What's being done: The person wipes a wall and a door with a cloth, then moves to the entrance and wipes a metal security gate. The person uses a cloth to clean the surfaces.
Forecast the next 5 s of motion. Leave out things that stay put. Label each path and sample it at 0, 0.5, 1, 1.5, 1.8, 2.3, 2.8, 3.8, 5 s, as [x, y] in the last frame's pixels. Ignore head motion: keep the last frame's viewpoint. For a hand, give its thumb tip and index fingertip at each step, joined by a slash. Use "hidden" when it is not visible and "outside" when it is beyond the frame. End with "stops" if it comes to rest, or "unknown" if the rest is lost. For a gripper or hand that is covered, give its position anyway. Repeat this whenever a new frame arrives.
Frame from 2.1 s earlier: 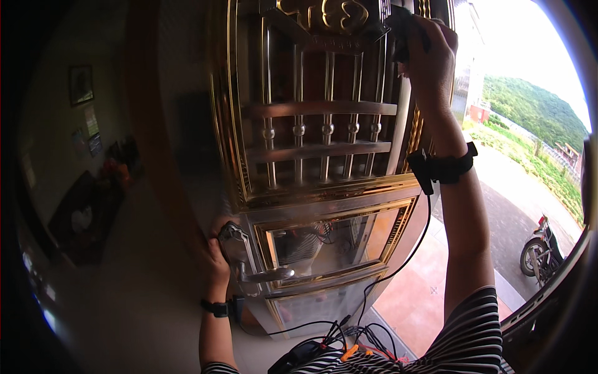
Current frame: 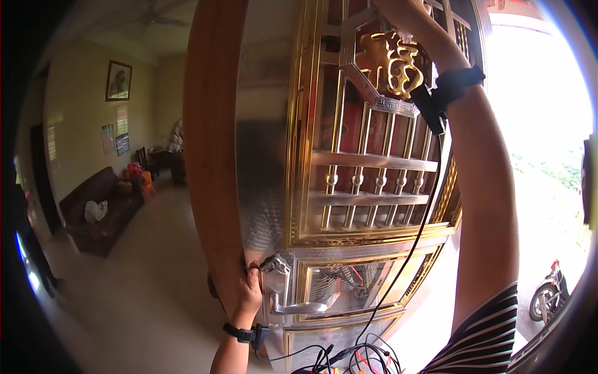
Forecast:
pinkish-gray and blue cleaning cloth: hidden hidden hidden [323, 52] [326, 43] [332, 120] [444, 160] [327, 165] [383, 172]
left hand: [254, 268]/[246, 252] [256, 268]/[243, 248] [255, 269]/[243, 248] [255, 268]/[242, 248] [254, 268]/[241, 247] [250, 267]/[232, 249] [248, 267]/[235, 249] [247, 267]/[232, 251] [242, 267]/[229, 250]
right hand: [374, 3]/[378, 7] [354, 17]/[357, 14] [334, 30]/[328, 20] [326, 60]/[325, 47] [333, 67]/[329, 53] [328, 171]/[324, 151] [438, 178]/[435, 156] [311, 205]/[317, 197] [355, 210]/[362, 191]

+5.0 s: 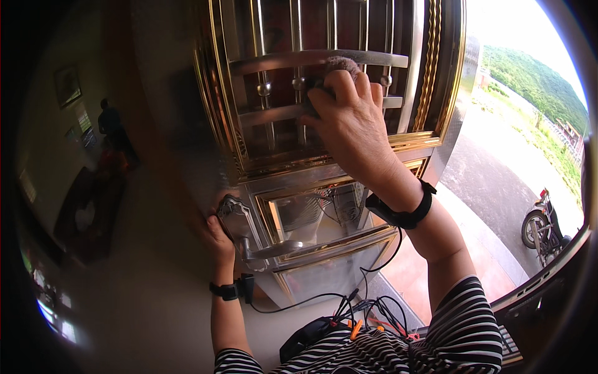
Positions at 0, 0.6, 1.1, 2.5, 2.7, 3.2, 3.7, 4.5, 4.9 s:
pinkish-gray and blue cleaning cloth: [336, 73] [363, 78] [383, 87] [392, 124] [380, 114] [359, 112] [331, 113] [303, 116] [267, 117]
right hand: [311, 123]/[314, 99] [339, 115]/[345, 95] [360, 110]/[372, 95] [378, 138]/[383, 134] [367, 139]/[371, 135] [339, 146]/[346, 141] [309, 154]/[317, 145] [292, 169]/[285, 158] [266, 171]/[260, 162]

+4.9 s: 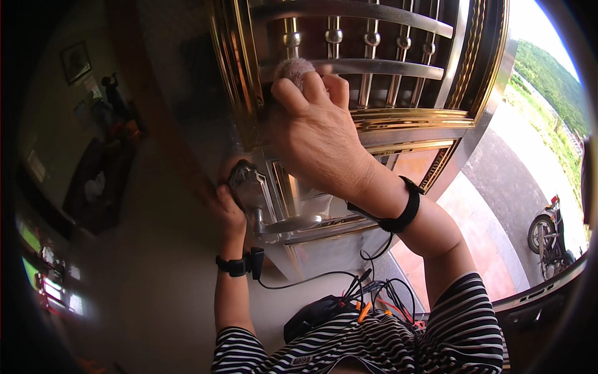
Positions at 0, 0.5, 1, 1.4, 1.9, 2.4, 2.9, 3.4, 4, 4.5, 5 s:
pinkish-gray and blue cleaning cloth: [292, 75] [414, 115] [427, 117] [287, 113] [304, 103] [307, 9] [277, 32] hidden outside hidden hidden
left hand: [219, 187]/[204, 173] [217, 187]/[202, 171] [220, 185]/[200, 170] [224, 184]/[202, 168] [225, 183]/[202, 167] [226, 183]/[206, 166] [229, 182]/[205, 166] [225, 183]/[212, 164] [229, 181]/[221, 164] [231, 181]/[217, 160] [236, 184]/[226, 160]
right hand: [287, 135]/[280, 125] [388, 134]/[391, 121] [405, 130]/[412, 120] [275, 160]/[265, 139] [304, 155]/[287, 136] [294, 59]/[280, 30] [292, 90]/[271, 67] unknown

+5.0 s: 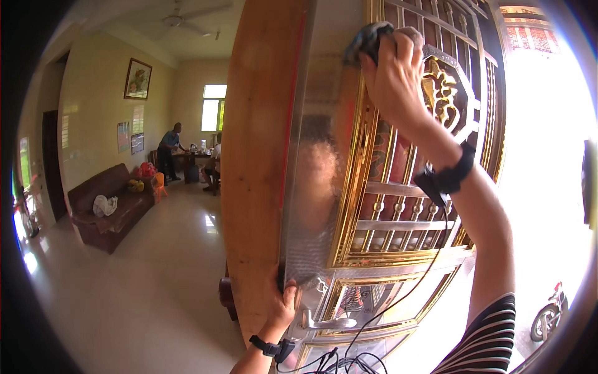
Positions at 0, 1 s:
pinkish-gray and blue cleaning cloth: [376, 41] [324, 252]
right hand: [361, 58]/[377, 37] [326, 273]/[309, 270]

